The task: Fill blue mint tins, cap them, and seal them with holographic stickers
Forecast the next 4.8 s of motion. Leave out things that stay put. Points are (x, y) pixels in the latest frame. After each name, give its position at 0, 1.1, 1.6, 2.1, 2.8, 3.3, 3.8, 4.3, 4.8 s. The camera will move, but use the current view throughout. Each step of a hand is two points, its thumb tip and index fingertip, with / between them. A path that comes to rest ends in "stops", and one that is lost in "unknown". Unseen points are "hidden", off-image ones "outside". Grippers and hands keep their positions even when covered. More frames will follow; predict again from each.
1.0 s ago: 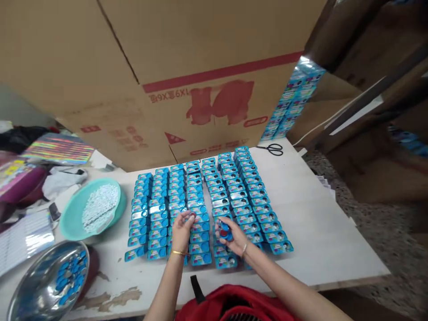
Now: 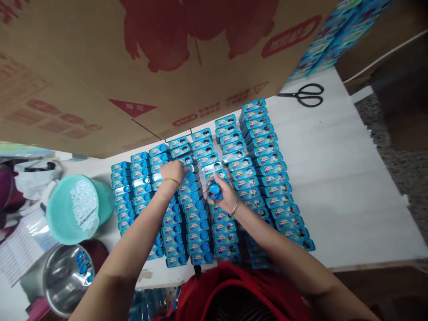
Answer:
handful of blue round caps: (215, 190) (209, 184) (205, 179) (205, 179) (196, 173) (202, 171) (205, 172) (207, 173) (221, 161)
left hand: (190, 168)/(183, 171) (188, 160)/(179, 161) (193, 163)/(192, 162) (181, 148)/(172, 133) (185, 150)/(174, 133) (197, 168)/(196, 167) (180, 142)/(174, 139) (195, 150)/(194, 148) (200, 134)/(198, 133)
right hand: (214, 172)/(207, 185) (208, 164)/(202, 177) (204, 159)/(199, 172) (198, 162)/(199, 173) (183, 174)/(193, 178) (194, 173)/(195, 172) (198, 160)/(196, 164) (198, 164)/(207, 148) (221, 148)/(217, 152)

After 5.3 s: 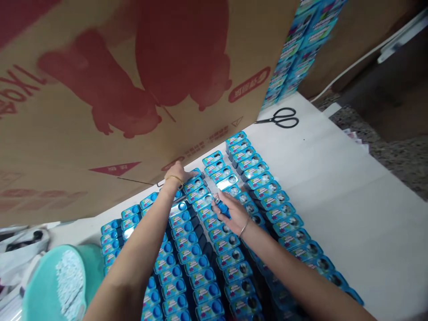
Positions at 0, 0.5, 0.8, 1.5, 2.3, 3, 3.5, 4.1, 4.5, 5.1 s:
handful of blue round caps: (222, 208) (223, 215) (227, 216) (228, 228) (232, 225) (236, 227) (238, 234) (245, 244) (246, 257) (247, 255)
left hand: (196, 175)/(186, 171) (202, 191)/(202, 194) (198, 182)/(192, 184) (220, 220)/(222, 222) (202, 190)/(197, 194) (209, 198)/(206, 199) (222, 213)/(220, 210) (214, 207)/(213, 207) (216, 207)/(205, 204) (242, 259)/(244, 260)
right hand: (217, 192)/(217, 198) (219, 195)/(217, 201) (222, 199)/(217, 200) (222, 212)/(216, 202) (230, 205)/(224, 213) (235, 206)/(231, 215) (239, 213)/(231, 220) (245, 222)/(237, 229) (245, 237)/(233, 232) (242, 248)/(236, 232)

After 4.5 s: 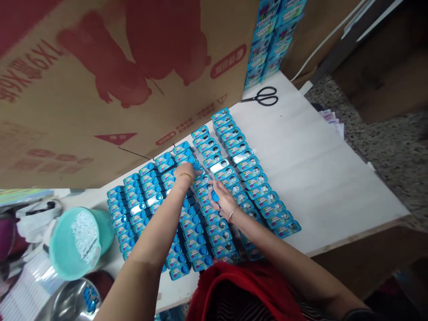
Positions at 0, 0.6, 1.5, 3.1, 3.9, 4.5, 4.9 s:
handful of blue round caps: (215, 196) (218, 199) (221, 206) (225, 221) hidden hidden hidden
left hand: (200, 172)/(191, 170) (214, 202)/(216, 203) (207, 180)/(203, 181) (226, 224)/(231, 224) unknown
right hand: (213, 181)/(208, 184) (213, 192)/(212, 186) (218, 190)/(210, 193) (233, 194)/(215, 204) (226, 233)/(227, 235) outside (96, 311)/(104, 299)

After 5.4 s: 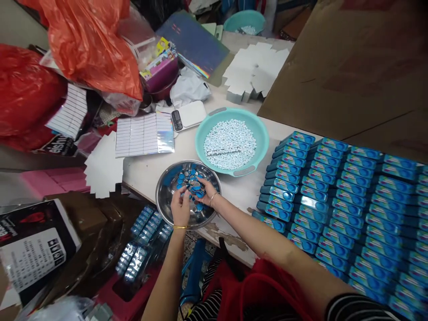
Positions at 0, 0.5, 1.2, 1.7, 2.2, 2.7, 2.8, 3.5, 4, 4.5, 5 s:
handful of blue round caps: (196, 190) (285, 238) outside outside outside outside outside outside outside outside outside
left hand: (189, 192)/(187, 187) (243, 214)/(235, 202) outside outside outside outside outside outside outside outside outside

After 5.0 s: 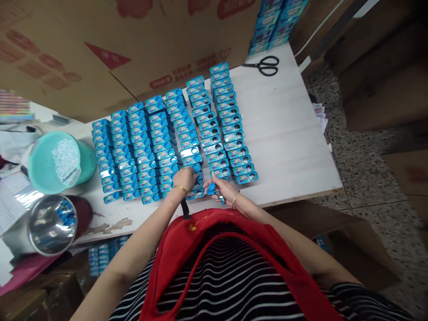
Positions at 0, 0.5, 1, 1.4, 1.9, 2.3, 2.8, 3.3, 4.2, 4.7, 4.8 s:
handful of blue round caps: (215, 192) (218, 214) (218, 219) (227, 221) (224, 210) (224, 218) (232, 216) (231, 213) (242, 212) (238, 205) (241, 202)
left hand: (200, 176)/(196, 176) (214, 207)/(210, 208) (212, 205)/(209, 205) (197, 183)/(194, 183) (208, 190)/(205, 188) (211, 206)/(211, 205) (201, 190)/(199, 188) (201, 189)/(193, 186) (229, 185)/(219, 182) (242, 208)/(241, 208) (244, 209)/(242, 210)
right hand: (211, 170)/(203, 184) (207, 192)/(209, 206) (210, 197)/(208, 211) (216, 213)/(213, 208) (218, 196)/(219, 194) (218, 201)/(218, 206) (231, 199)/(227, 203) (230, 195)/(222, 202) (241, 202)/(240, 204) (240, 191)/(241, 196) (242, 190)/(242, 194)

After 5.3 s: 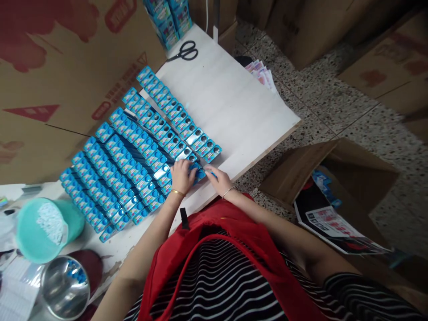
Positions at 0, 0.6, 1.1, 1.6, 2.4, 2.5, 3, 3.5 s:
handful of blue round caps: hidden hidden (215, 169) (216, 164) (216, 156) (216, 154) hidden hidden
left hand: (196, 168)/(192, 164) (194, 166)/(182, 150) (210, 163)/(211, 164) (214, 146)/(210, 142) (216, 150)/(217, 150) (215, 149)/(216, 149) (209, 141)/(204, 136) (215, 154)/(215, 155)
right hand: (205, 173)/(203, 172) (197, 170)/(195, 171) (214, 156)/(212, 168) (220, 157)/(215, 146) (215, 143)/(219, 141) (215, 141)/(218, 139) (213, 148)/(212, 139) (212, 138)/(217, 137)

